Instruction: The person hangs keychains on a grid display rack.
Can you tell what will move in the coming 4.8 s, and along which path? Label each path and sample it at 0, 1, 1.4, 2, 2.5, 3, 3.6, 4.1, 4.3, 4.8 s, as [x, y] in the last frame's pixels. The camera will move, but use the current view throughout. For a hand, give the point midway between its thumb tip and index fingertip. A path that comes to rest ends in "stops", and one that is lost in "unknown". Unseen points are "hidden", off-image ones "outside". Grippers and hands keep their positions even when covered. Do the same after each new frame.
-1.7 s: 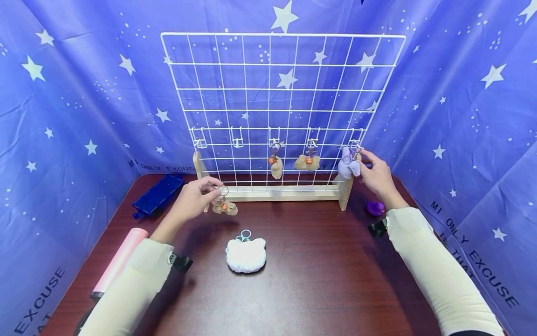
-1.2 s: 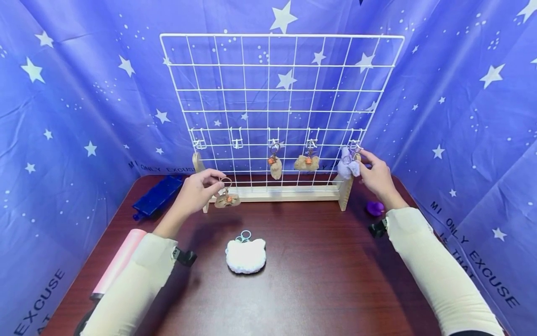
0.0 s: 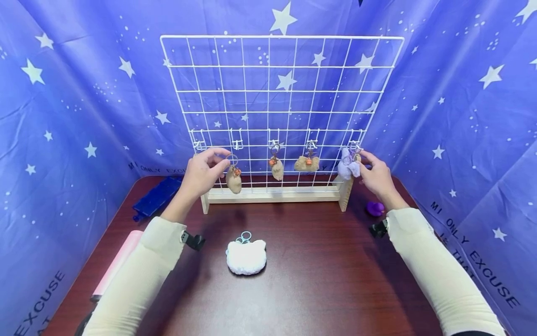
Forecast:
left hand: [233, 158] [237, 151] [234, 154] [227, 168] [228, 185] [237, 206] [244, 227] [250, 233] stops

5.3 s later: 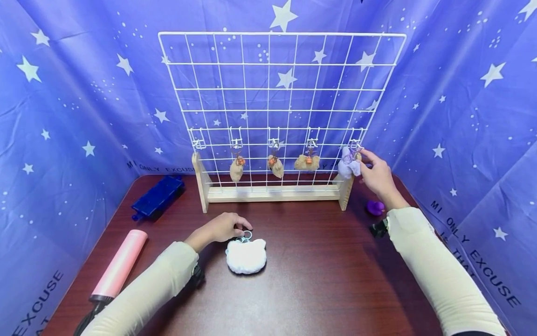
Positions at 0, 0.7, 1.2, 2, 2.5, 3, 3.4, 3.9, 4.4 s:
white plush cat-head keychain: [246, 256] [246, 256] [245, 256] [246, 256] [242, 249] [235, 237] [230, 231] [222, 217] [215, 207]
left hand: [251, 234] [248, 236] [248, 236] [243, 230] [236, 220] [229, 212] [225, 207] [219, 195] [213, 186]

